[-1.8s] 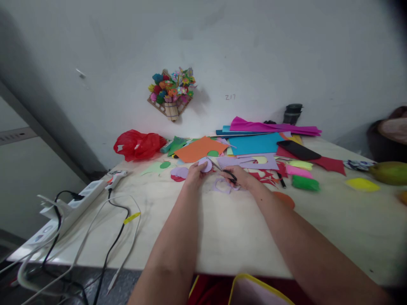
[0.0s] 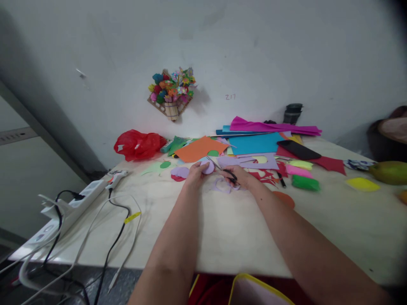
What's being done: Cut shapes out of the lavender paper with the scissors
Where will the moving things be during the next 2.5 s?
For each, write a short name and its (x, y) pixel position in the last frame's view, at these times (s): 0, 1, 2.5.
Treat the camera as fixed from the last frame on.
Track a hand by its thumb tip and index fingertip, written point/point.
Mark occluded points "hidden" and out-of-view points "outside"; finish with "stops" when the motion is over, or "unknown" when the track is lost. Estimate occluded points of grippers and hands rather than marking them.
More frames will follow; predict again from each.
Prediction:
left hand: (212, 162)/(208, 163) (210, 162)/(208, 162) (186, 164)/(183, 159)

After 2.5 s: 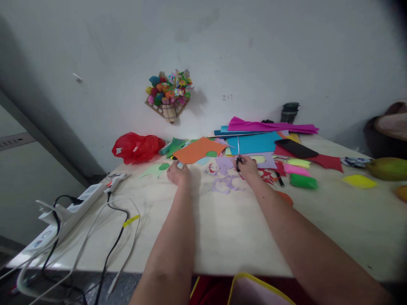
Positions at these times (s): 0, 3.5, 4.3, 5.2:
black-handled scissors: hidden (235, 153) (230, 156) (229, 167)
left hand: (184, 165)/(182, 161) (214, 162)/(208, 165) (220, 167)/(215, 169) (215, 162)/(212, 163)

